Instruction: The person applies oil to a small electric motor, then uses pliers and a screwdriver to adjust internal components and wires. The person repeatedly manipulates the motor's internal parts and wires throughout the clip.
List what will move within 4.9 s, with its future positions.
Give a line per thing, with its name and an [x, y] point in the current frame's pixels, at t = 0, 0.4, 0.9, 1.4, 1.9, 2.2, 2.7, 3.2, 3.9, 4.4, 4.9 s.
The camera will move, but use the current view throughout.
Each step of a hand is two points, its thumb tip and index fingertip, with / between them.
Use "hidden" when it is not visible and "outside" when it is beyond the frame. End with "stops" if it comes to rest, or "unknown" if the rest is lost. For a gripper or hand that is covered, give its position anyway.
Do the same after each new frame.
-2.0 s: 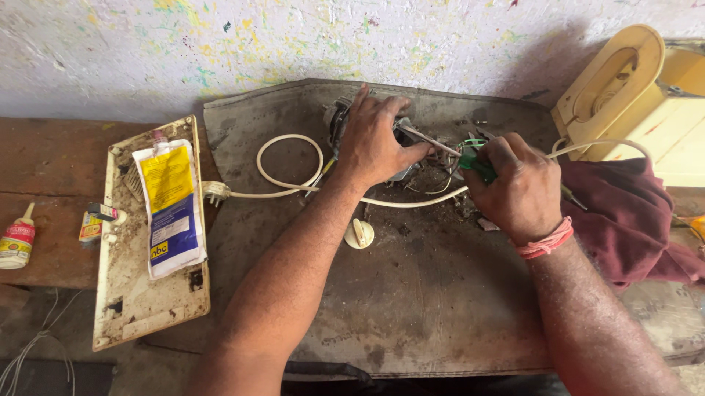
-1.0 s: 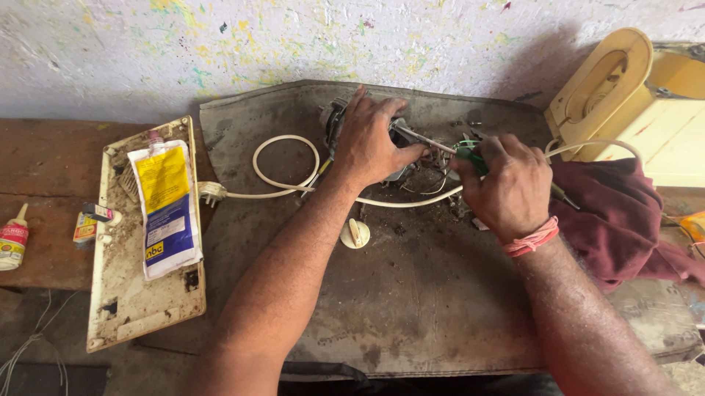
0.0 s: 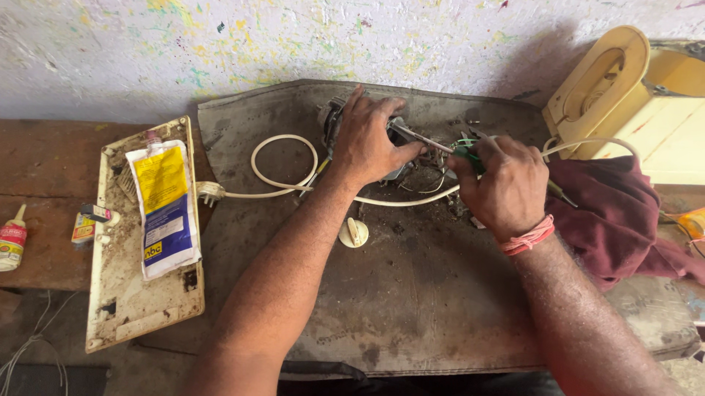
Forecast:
right hand: [452, 162]/[476, 160] [451, 165]/[477, 153] [445, 172]/[471, 158] [451, 170]/[471, 168] [452, 159]/[463, 173] [460, 171]/[473, 157] [450, 171]/[471, 156] [445, 161]/[462, 173] [445, 165]/[472, 155] [441, 164]/[468, 155] [448, 168]/[471, 167]

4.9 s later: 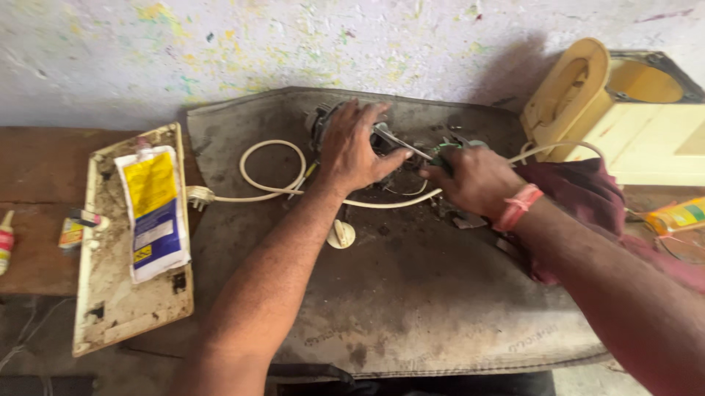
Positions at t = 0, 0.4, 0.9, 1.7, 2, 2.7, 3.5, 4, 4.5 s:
green-handled screwdriver: [433, 161] [502, 153] [491, 178] [466, 209] [466, 209] [466, 209] [506, 199] hidden hidden
left hand: [405, 152]/[383, 103] [398, 131]/[380, 98] [385, 117]/[374, 94] [387, 121]/[381, 101] [433, 175]/[437, 159] [433, 218]/[434, 208] [360, 108]/[351, 94] stops
right hand: [427, 170]/[449, 169] [507, 174]/[503, 152] [483, 194]/[485, 181] [449, 193]/[450, 183] [451, 191]/[465, 186] [452, 212]/[470, 192] [506, 216]/[512, 205] [468, 203]/[467, 192] [457, 200]/[462, 187]

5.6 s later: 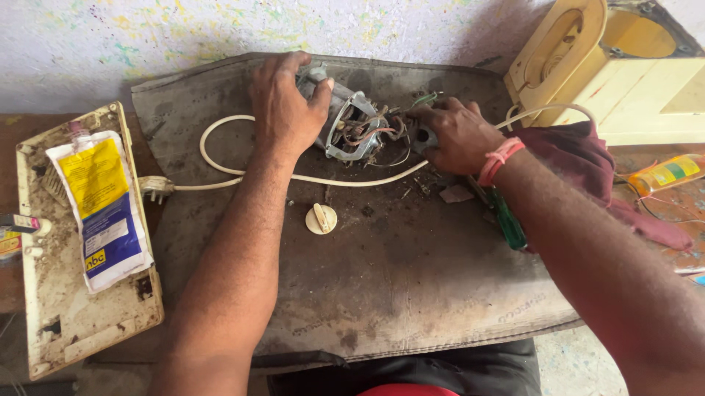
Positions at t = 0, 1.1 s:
dark round metal disc: [424, 137] [442, 166]
right hand: [428, 152]/[411, 112] [444, 149]/[430, 143]

